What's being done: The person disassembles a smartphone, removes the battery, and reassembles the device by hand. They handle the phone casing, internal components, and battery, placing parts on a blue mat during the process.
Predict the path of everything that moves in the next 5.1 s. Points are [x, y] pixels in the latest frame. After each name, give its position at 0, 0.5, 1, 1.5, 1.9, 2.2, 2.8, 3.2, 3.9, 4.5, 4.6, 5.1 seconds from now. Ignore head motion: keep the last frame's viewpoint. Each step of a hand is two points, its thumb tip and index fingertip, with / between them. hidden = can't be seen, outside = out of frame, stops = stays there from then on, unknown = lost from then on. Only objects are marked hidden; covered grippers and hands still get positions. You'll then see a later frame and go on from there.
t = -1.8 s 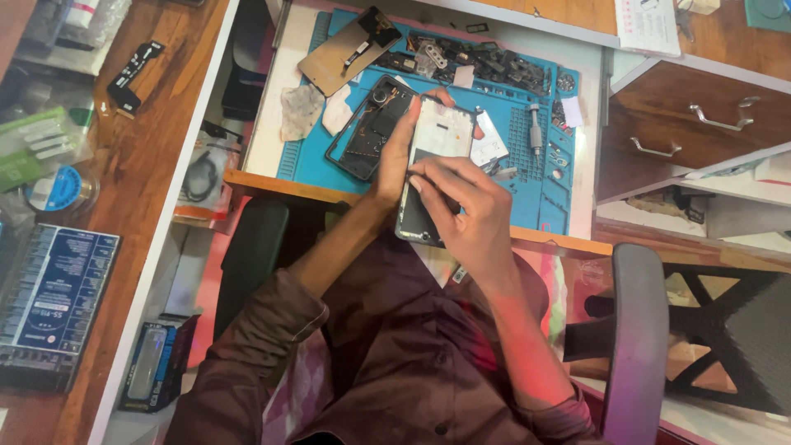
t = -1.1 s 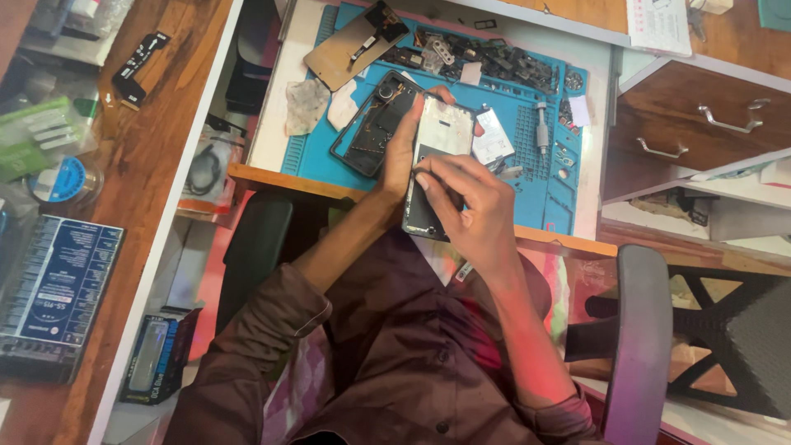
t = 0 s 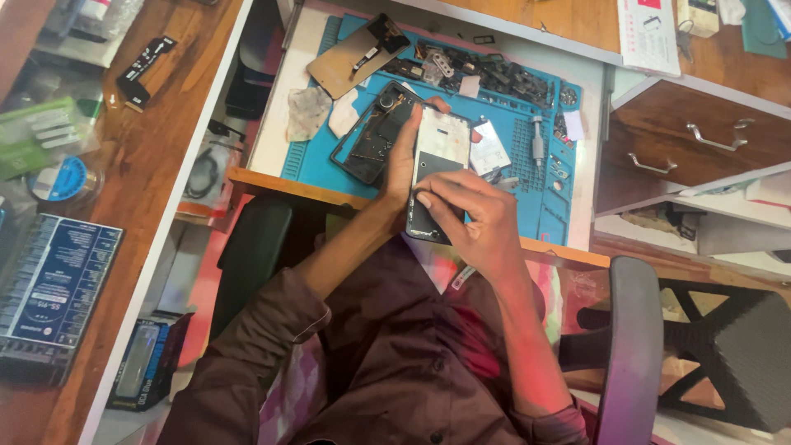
smartphone mid-frame, silver and black: [439, 173] [431, 164] [428, 162] [424, 160] [426, 163] [427, 157] [420, 155] [427, 153] [416, 143] [407, 139] [409, 142] [406, 146]
small thin scraping tool: hidden hidden hidden hidden hidden hidden [452, 223] [460, 221] [437, 222] [533, 179] [545, 183] [550, 185]
left hand: [411, 106]/[442, 109] [395, 99]/[427, 100] [393, 100]/[426, 101] [386, 98]/[418, 100] [388, 104]/[420, 103] [386, 97]/[421, 94] [383, 98]/[414, 94] [390, 92]/[424, 91] [376, 85]/[410, 76] [366, 84]/[401, 76] [369, 85]/[402, 79] [367, 89]/[401, 83]
right hand: [424, 197]/[424, 184] [418, 198]/[419, 183] [413, 196]/[414, 182] [414, 199]/[413, 185] [420, 205]/[417, 190] [416, 202]/[415, 188] [416, 207]/[408, 193] [419, 208]/[414, 198] [407, 213]/[402, 195] [513, 164]/[515, 165] [524, 168]/[528, 170] [528, 175]/[535, 178]

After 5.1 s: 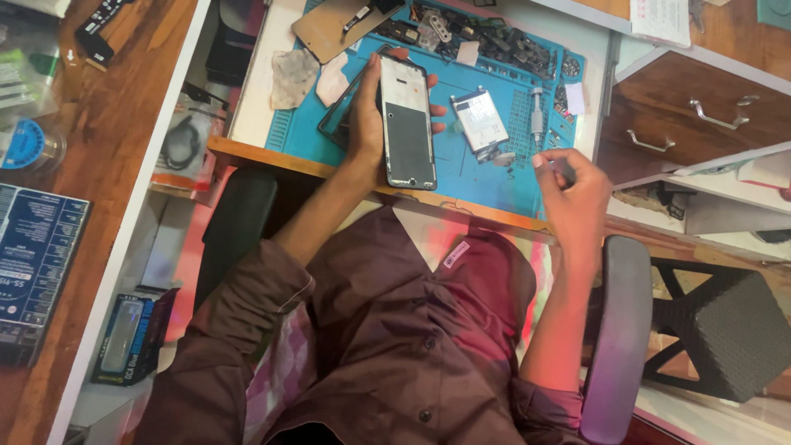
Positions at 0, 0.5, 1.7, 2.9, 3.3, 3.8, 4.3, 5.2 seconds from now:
smartphone mid-frame, silver and black: [408, 122] [434, 137] [460, 108] [459, 112] [449, 107] [470, 140] [469, 147] [474, 151]
left hand: [369, 58]/[405, 53] [407, 71]/[449, 52] [430, 80]/[487, 68] [429, 84]/[481, 64] [420, 79]/[474, 71] [449, 105]/[481, 134] [452, 112]/[496, 126] [457, 112]/[507, 130]
right hand: [535, 159]/[541, 163] [442, 184]/[439, 194] [444, 140]/[452, 120] [441, 147]/[443, 129] [419, 177]/[413, 159] [446, 178]/[428, 174] [449, 184]/[430, 178] [452, 194]/[432, 189]

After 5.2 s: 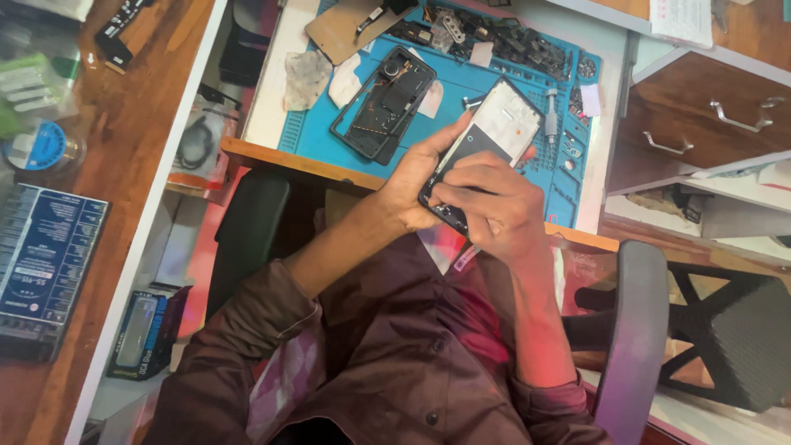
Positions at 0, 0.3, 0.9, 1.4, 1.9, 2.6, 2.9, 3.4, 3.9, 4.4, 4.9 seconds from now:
smartphone mid-frame, silver and black: [482, 151] [485, 154] [479, 149] [452, 95] [458, 104] [518, 142] [503, 144] [486, 152] [477, 140] [471, 142] [469, 143]
left hand: [465, 111]/[516, 130] [467, 117]/[519, 136] [458, 106]/[501, 125] [409, 91]/[427, 37] [419, 81]/[429, 27] [441, 142]/[479, 55] [511, 194]/[459, 50] [495, 192]/[471, 51] [492, 183]/[463, 49] [487, 184]/[465, 67] [472, 172]/[454, 112]
right hand: [460, 194]/[440, 189] [460, 204]/[441, 194] [480, 184]/[471, 172] [519, 201]/[526, 174] [524, 168]/[520, 159] [576, 161]/[563, 171] [578, 166]/[575, 169] [475, 142]/[478, 128] [454, 141]/[458, 114] [447, 151]/[448, 130] [426, 161]/[429, 141]

